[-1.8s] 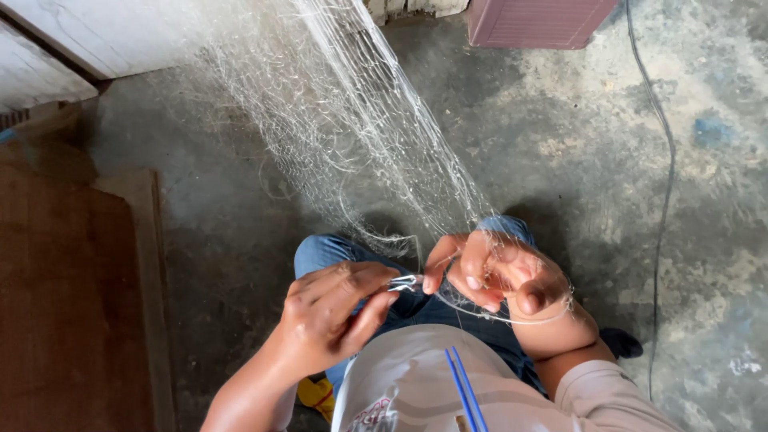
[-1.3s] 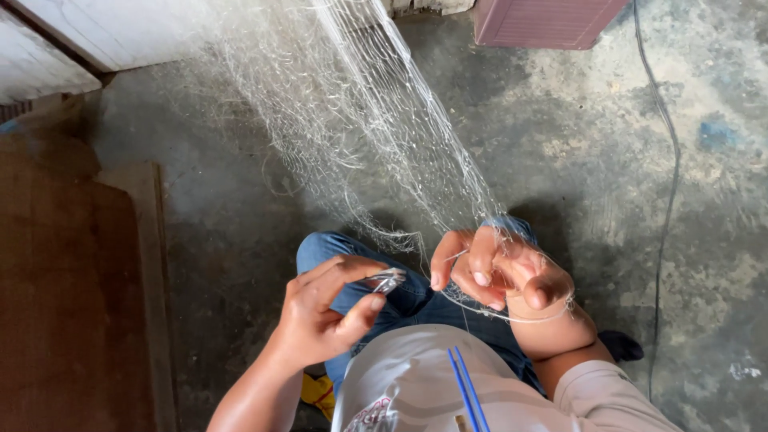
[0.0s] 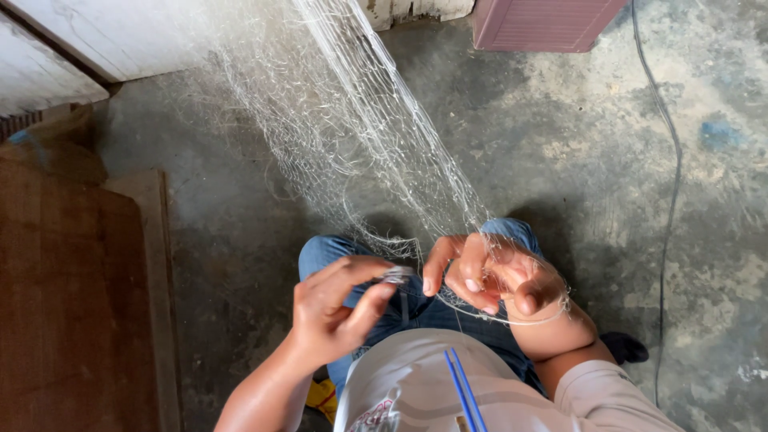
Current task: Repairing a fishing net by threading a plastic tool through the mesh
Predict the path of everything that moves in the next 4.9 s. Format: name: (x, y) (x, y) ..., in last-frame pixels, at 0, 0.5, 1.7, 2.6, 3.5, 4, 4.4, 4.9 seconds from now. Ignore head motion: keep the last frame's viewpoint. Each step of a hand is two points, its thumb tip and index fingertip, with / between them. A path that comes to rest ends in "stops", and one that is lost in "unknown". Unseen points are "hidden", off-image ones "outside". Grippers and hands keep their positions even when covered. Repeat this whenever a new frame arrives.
translucent nylon fishing net: (358, 120) (368, 115) (360, 127) (358, 127) (338, 124) (345, 124) (355, 123) (344, 121)
blue plastic netting needle: (466, 391) (466, 391) hidden (409, 274) (420, 274) (297, 313) (327, 328) (308, 354)
left hand: (387, 287)/(390, 273) (362, 339)/(364, 327) (405, 287)/(406, 273) (400, 281)/(403, 272) (431, 282)/(426, 259) (292, 328)/(286, 305) (328, 337)/(329, 318) (288, 384)/(287, 364)
right hand: (523, 306)/(474, 289) (550, 281)/(496, 276) (506, 309)/(480, 283) (494, 277)/(484, 266) (463, 281)/(444, 266) (458, 262)/(466, 247) (449, 251)/(475, 241) (438, 254)/(464, 244)

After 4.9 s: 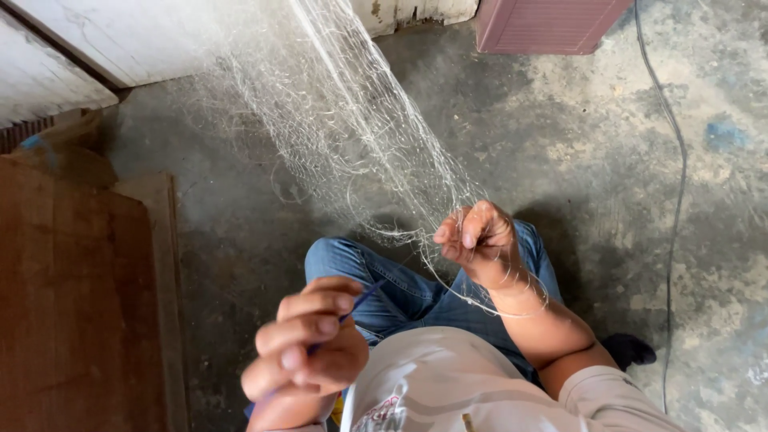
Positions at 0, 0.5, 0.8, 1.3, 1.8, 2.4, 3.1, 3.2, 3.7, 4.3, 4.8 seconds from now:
blue plastic netting needle: (318, 346) (296, 326) (313, 287) (461, 324) (392, 208) (426, 245) (349, 253) (347, 250) (414, 355) (338, 191) (331, 182)
left hand: (298, 376)/(297, 357) (274, 355)/(272, 336) (307, 282)/(322, 278) (455, 327)/(471, 310) (389, 212)/(393, 198) (424, 248)/(422, 240) (333, 261)/(344, 249) (328, 257)/(339, 246) (417, 379)/(420, 368) (310, 186)/(325, 178) (304, 177)/(317, 168)
right hand: (444, 251)/(469, 242) (441, 252)/(465, 242) (444, 250)/(468, 241) (436, 249)/(457, 240) (451, 243)/(454, 236) (454, 242)/(449, 237) (513, 257)/(470, 249) (515, 261)/(469, 251) (459, 265)/(475, 246) (488, 281)/(472, 256) (486, 285)/(465, 260)

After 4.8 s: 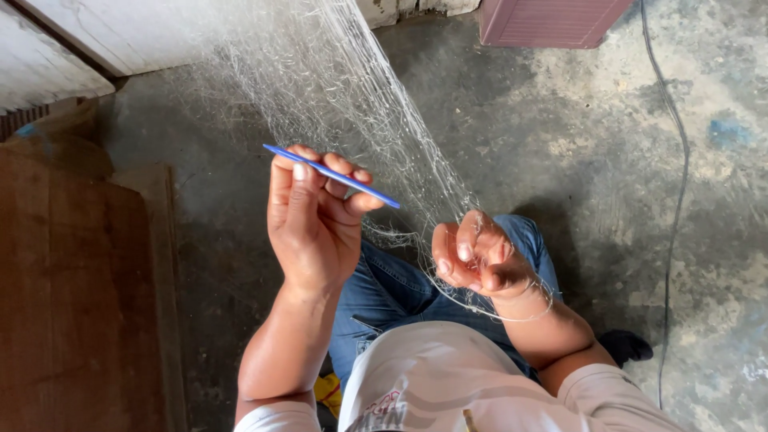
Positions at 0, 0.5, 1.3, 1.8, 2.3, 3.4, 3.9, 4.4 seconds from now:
blue plastic netting needle: (331, 175) (349, 283) (453, 328) (458, 321) (396, 248) (411, 345) (371, 271) (368, 333)
left hand: (304, 170)/(317, 161) (337, 274)/(359, 273) (452, 337)/(443, 301) (452, 330)/(443, 311) (388, 250)/(399, 242) (426, 353)/(417, 354) (369, 283)/(376, 275) (392, 336)/(406, 339)
right hand: (488, 281)/(467, 256) (493, 284)/(467, 256) (452, 270)/(474, 241) (471, 253)/(469, 230) (471, 274)/(460, 239) (474, 267)/(448, 252) (497, 278)/(451, 257) (504, 269)/(459, 251)

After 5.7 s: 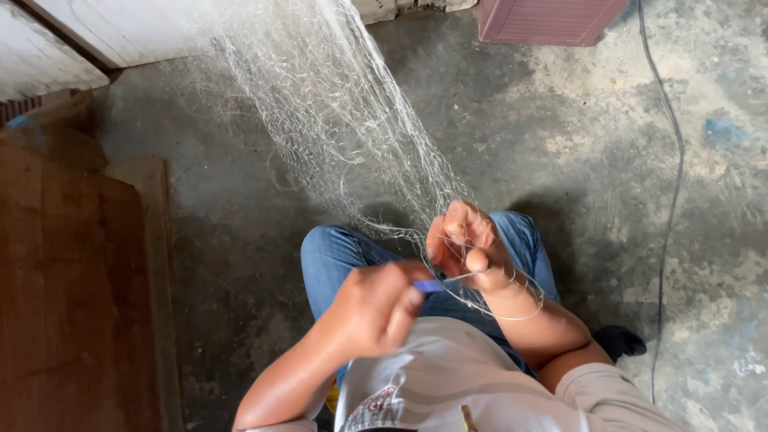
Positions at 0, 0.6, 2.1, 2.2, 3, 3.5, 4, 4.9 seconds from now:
translucent nylon fishing net: (350, 118) (348, 119) (358, 122) (358, 122) (369, 119) (366, 120) stops
blue plastic netting needle: (424, 287) (424, 257) (377, 252) (373, 253) (373, 257) (343, 257) (398, 261) (400, 253)
left hand: (414, 292)/(429, 280) (413, 257)/(425, 254) (412, 256)/(409, 262) (407, 256)/(405, 264) (407, 255)/(405, 258) (378, 250)/(378, 251) (438, 263)/(436, 261) (441, 248)/(441, 250)
right hand: (478, 263)/(462, 239) (478, 251)/(451, 253) (513, 265)/(460, 253) (514, 262)/(465, 250) (481, 237)/(489, 228) (485, 253)/(485, 241) (475, 250)/(479, 242) (458, 252)/(469, 245)

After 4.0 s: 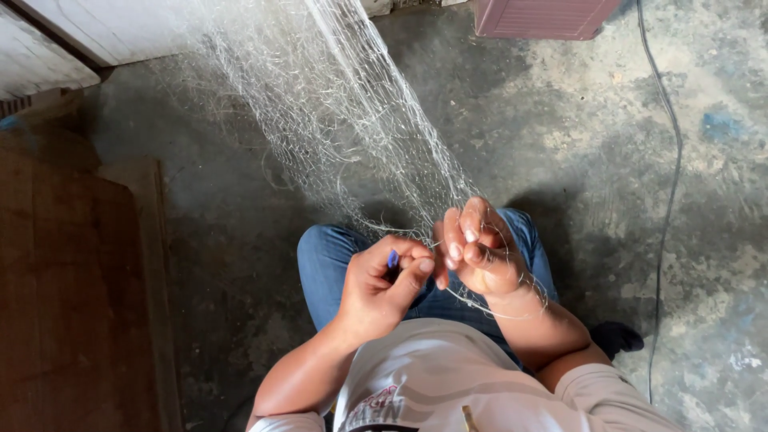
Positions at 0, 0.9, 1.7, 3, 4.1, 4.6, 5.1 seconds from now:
translucent nylon fishing net: (350, 118) (352, 117) (359, 117) (367, 117) (368, 115) (372, 108) (375, 107)
blue plastic netting needle: (392, 260) (395, 252) (407, 271) (355, 332) (369, 206) (378, 202) (428, 202)
left hand: (433, 262)/(431, 260) (436, 247)/(436, 249) (437, 265)/(438, 267) (390, 319)/(421, 319) (414, 200)/(412, 200) (403, 198)/(401, 185) (419, 203)/(428, 193)
right hand: (471, 249)/(474, 240) (454, 250)/(465, 243) (477, 235)/(486, 231) (493, 241)/(497, 229) (508, 241)/(508, 228) (515, 250)/(514, 234) (509, 253)/(506, 237)

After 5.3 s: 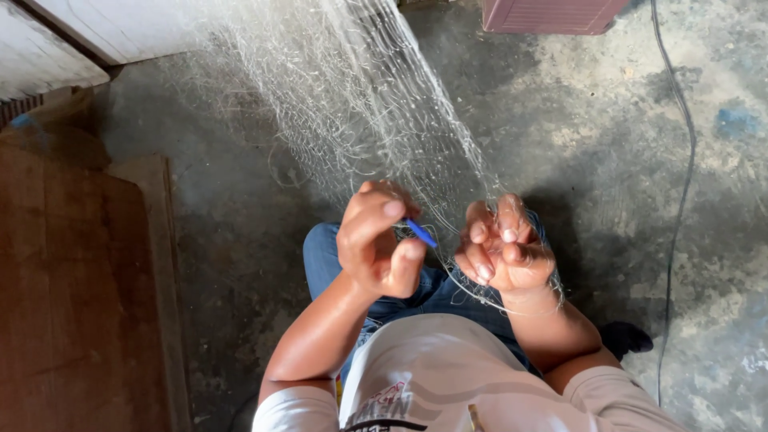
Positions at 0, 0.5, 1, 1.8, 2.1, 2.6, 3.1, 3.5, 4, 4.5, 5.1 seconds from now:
blue plastic netting needle: (416, 230) (432, 327) (449, 429) (398, 255) (435, 206) (440, 259) (333, 237) (412, 287) (421, 293) (406, 291) (399, 287)
left hand: (414, 246)/(403, 209) (300, 416)/(301, 408) (452, 425)/(469, 419) (402, 261)/(410, 240) (427, 213)/(433, 201) (437, 262)/(446, 241) (336, 244)/(353, 231) (413, 273)/(427, 264) (425, 278)/(437, 273) (409, 277)/(421, 268) (402, 272)/(414, 262)
right hand: (513, 256)/(513, 242) (507, 243)/(520, 225) (456, 246)/(496, 231) (485, 231)/(496, 219) (474, 244)/(486, 232) (465, 231)/(475, 234) (563, 207)/(500, 228) (564, 210)/(502, 232) (558, 214)/(503, 232) (547, 212)/(500, 226) (541, 202)/(501, 215)

